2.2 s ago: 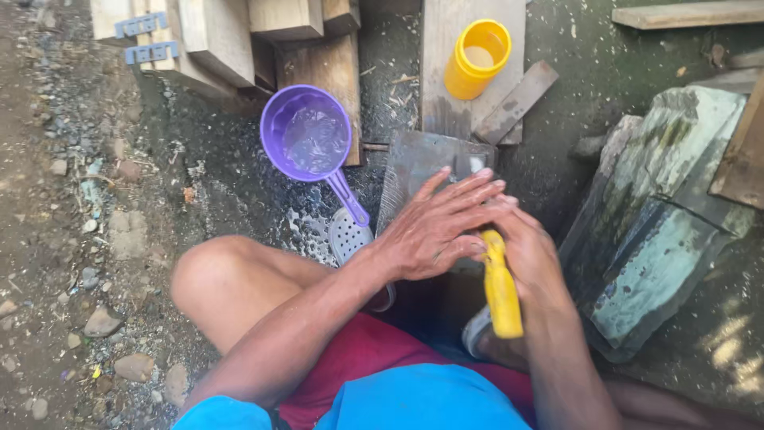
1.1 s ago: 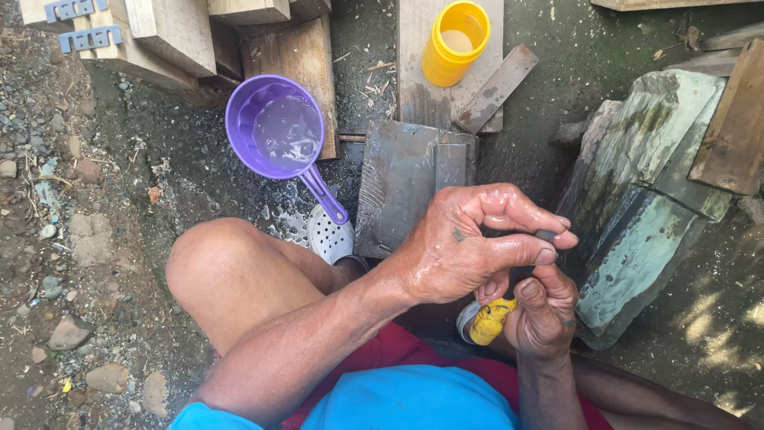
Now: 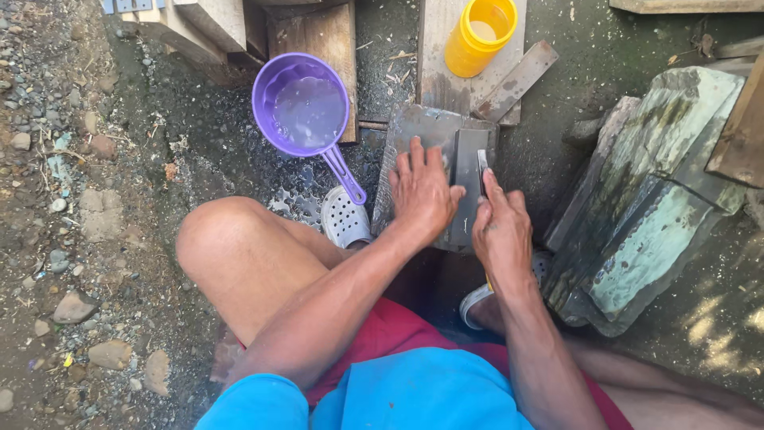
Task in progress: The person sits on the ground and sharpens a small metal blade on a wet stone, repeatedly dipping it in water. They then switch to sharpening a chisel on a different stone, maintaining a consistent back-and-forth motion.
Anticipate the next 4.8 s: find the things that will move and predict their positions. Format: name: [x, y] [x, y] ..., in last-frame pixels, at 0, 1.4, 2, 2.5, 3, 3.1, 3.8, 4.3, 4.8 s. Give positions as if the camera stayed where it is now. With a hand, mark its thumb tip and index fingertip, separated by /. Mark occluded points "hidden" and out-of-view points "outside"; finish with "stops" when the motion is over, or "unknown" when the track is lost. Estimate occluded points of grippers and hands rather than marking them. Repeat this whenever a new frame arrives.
yellow-handled chisel: [487, 217] [483, 216] [517, 204] [487, 201] [485, 199] [486, 260] [488, 257] [487, 222] [490, 205]
left hand: [463, 191]/[437, 148] [455, 221]/[423, 157] [455, 219]/[427, 155] [458, 222]/[425, 155] [455, 229]/[421, 162] [453, 230]/[419, 164] [456, 230]/[423, 161] [455, 217]/[424, 152] [458, 219]/[427, 151]
right hand: [487, 203]/[489, 171] [477, 190]/[478, 178] [501, 161]/[516, 129] [488, 174]/[483, 149] [486, 174]/[483, 158] [481, 200]/[477, 183] [481, 210]/[477, 195] [486, 192]/[494, 164] [481, 165]/[485, 143]

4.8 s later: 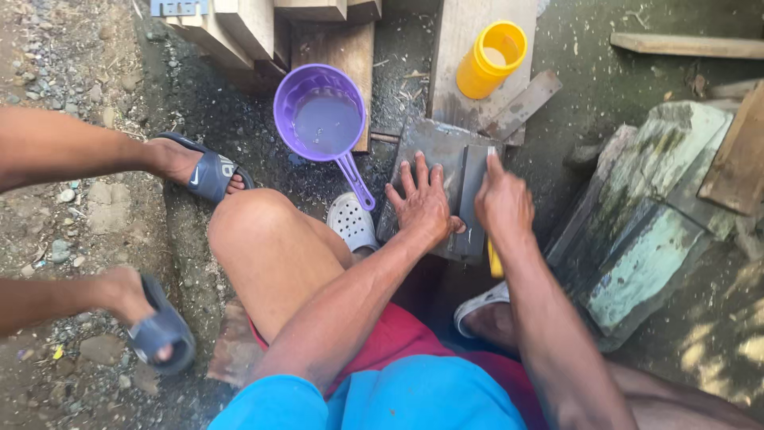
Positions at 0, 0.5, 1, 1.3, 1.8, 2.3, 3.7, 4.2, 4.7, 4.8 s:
yellow-handled chisel: [493, 215] [488, 218] [488, 249] [521, 212] [503, 196] [491, 262] hidden hidden hidden hidden
left hand: [462, 226]/[436, 161] [462, 225]/[435, 161] [462, 234]/[436, 169] [463, 237]/[438, 173] [462, 225]/[437, 163] [458, 237]/[430, 174] [512, 214]/[505, 166] [519, 228]/[503, 172] [512, 269]/[500, 206] [514, 253]/[501, 193]
right hand: [486, 176]/[491, 157] [488, 179]/[488, 163] [484, 201]/[485, 184] [510, 170]/[520, 147] [497, 168]/[496, 151] [487, 214]/[481, 200] [496, 207]/[499, 208] [491, 221]/[496, 222] [488, 252]/[490, 246] [490, 238]/[491, 234]

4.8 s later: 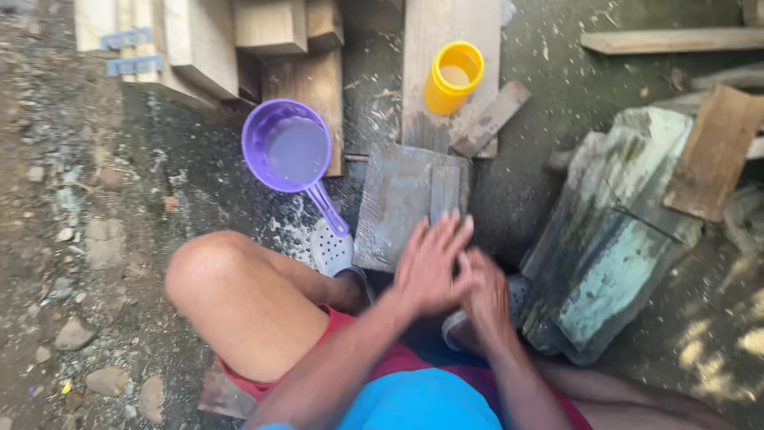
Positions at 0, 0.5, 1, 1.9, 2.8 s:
yellow-handled chisel: hidden [472, 282] [463, 274] [464, 227] [489, 235]
left hand: [480, 275]/[464, 215] [433, 229]/[449, 192] [428, 243]/[456, 212] [435, 218]/[459, 185] [414, 190]/[430, 142]
right hand: [461, 259]/[463, 254] [471, 251]/[455, 265] [463, 285]/[469, 253] [467, 260]/[470, 232] [493, 251]/[494, 225]

